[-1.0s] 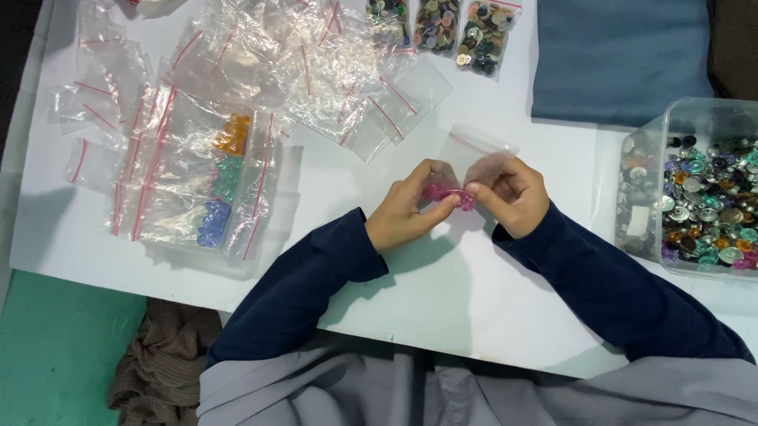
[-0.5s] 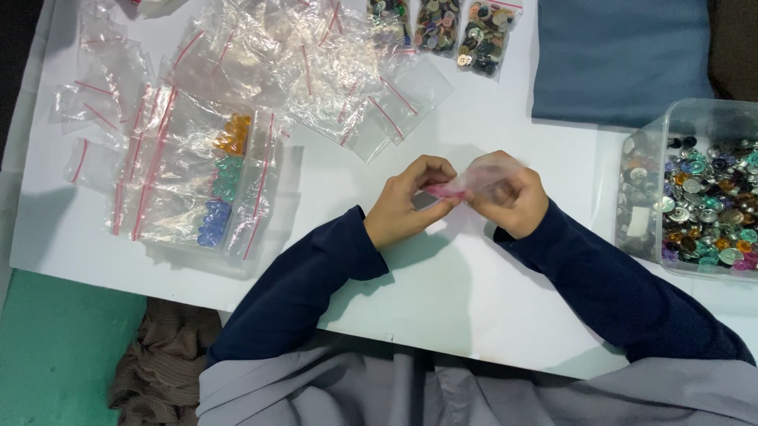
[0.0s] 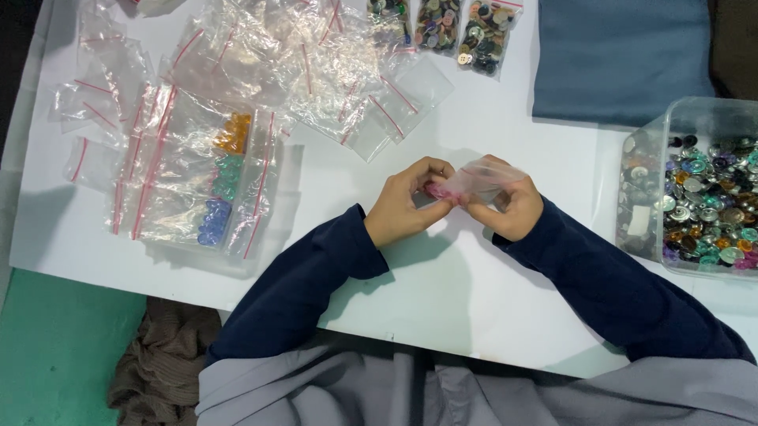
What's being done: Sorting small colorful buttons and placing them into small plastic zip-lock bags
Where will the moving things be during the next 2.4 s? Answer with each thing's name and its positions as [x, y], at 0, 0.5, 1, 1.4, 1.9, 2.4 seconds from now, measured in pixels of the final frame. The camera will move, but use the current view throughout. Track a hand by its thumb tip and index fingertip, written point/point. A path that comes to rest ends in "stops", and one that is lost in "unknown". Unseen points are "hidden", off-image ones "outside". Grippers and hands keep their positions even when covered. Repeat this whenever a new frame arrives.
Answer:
clear zip-lock bag of pink buttons: [471, 185] [474, 162] [475, 161] [472, 158] [465, 163] [466, 166]
right hand: [460, 200]/[463, 185] [469, 187]/[467, 177] [456, 198]/[459, 175] [458, 195]/[463, 185] [456, 199]/[470, 178] [463, 190]/[469, 183]

